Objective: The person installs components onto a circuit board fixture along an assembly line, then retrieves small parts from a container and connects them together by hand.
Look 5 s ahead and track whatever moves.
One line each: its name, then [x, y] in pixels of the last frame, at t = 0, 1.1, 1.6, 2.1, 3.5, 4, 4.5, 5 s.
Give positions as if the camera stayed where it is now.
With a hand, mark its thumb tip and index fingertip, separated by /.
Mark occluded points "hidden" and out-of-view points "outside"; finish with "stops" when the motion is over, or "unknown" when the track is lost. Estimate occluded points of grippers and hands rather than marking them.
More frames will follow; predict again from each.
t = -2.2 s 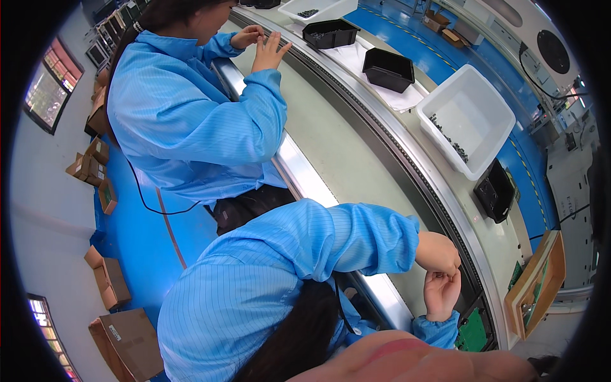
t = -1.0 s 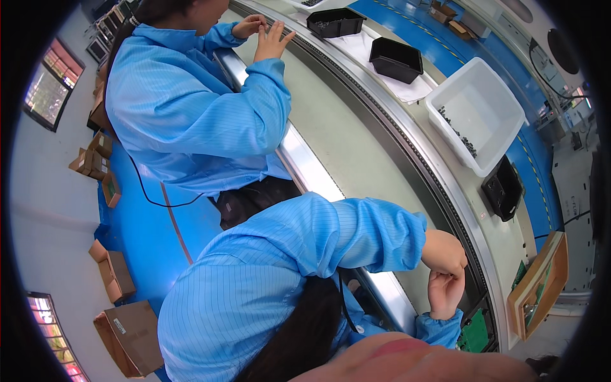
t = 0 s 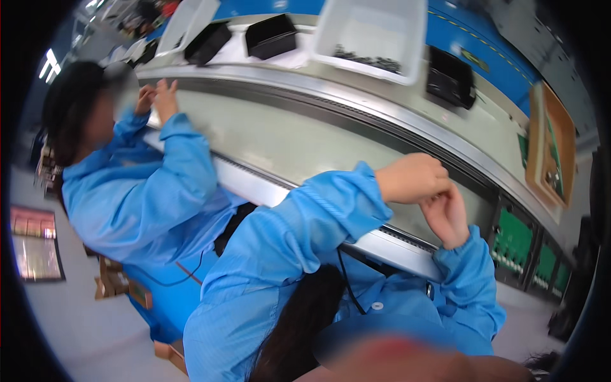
small black electronic components: hidden [428, 186] [427, 185] [432, 174] [428, 180] [424, 182] [424, 179] hidden
left hand: [436, 192]/[445, 187] [422, 174]/[436, 179] [419, 149]/[427, 148] [410, 133]/[417, 127] outside [495, 374]/[506, 370] [504, 374]/[513, 375] [482, 362]/[471, 360]
right hand: [442, 181]/[432, 177] [437, 174]/[427, 170] [429, 173]/[420, 175] [432, 162]/[424, 163] [429, 170]/[422, 171] [424, 173]/[418, 172] stops

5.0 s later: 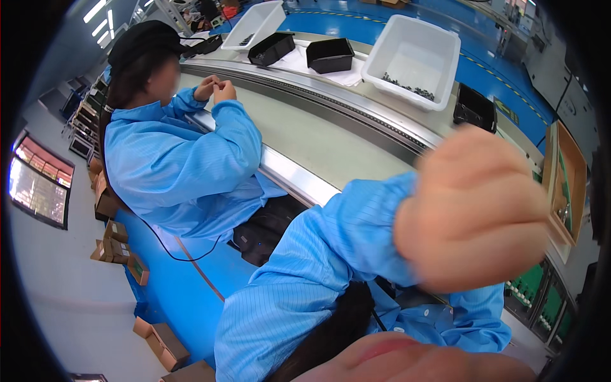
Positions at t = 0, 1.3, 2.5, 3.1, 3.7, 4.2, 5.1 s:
left hand: [522, 253]/[512, 249] outside [223, 206]/[214, 206] [248, 343]/[213, 352] [303, 362]/[305, 370] [294, 361]/[298, 364] [277, 368]/[302, 363]
right hand: [446, 195]/[442, 196] [442, 201]/[437, 202] [439, 212]/[433, 214] [439, 204]/[435, 206] [442, 200]/[438, 202] [444, 199]/[440, 201] [443, 206]/[434, 201]

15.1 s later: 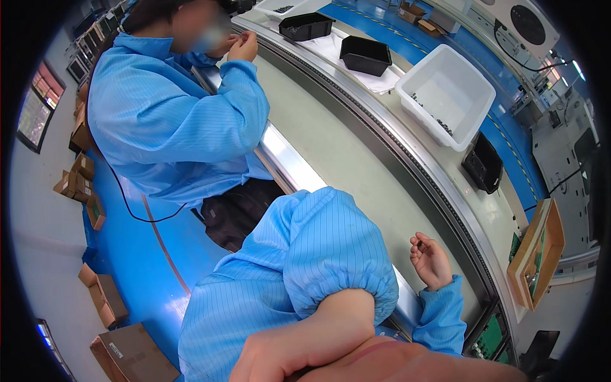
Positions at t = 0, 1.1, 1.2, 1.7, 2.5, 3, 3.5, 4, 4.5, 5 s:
right hand: [425, 239]/[418, 234] [425, 239]/[418, 234] [425, 239]/[418, 235] [422, 241]/[416, 234] [419, 242]/[415, 234] [422, 239]/[417, 235] [426, 236]/[419, 236] [413, 227]/[405, 228] [406, 222]/[400, 222] [402, 230]/[392, 228]

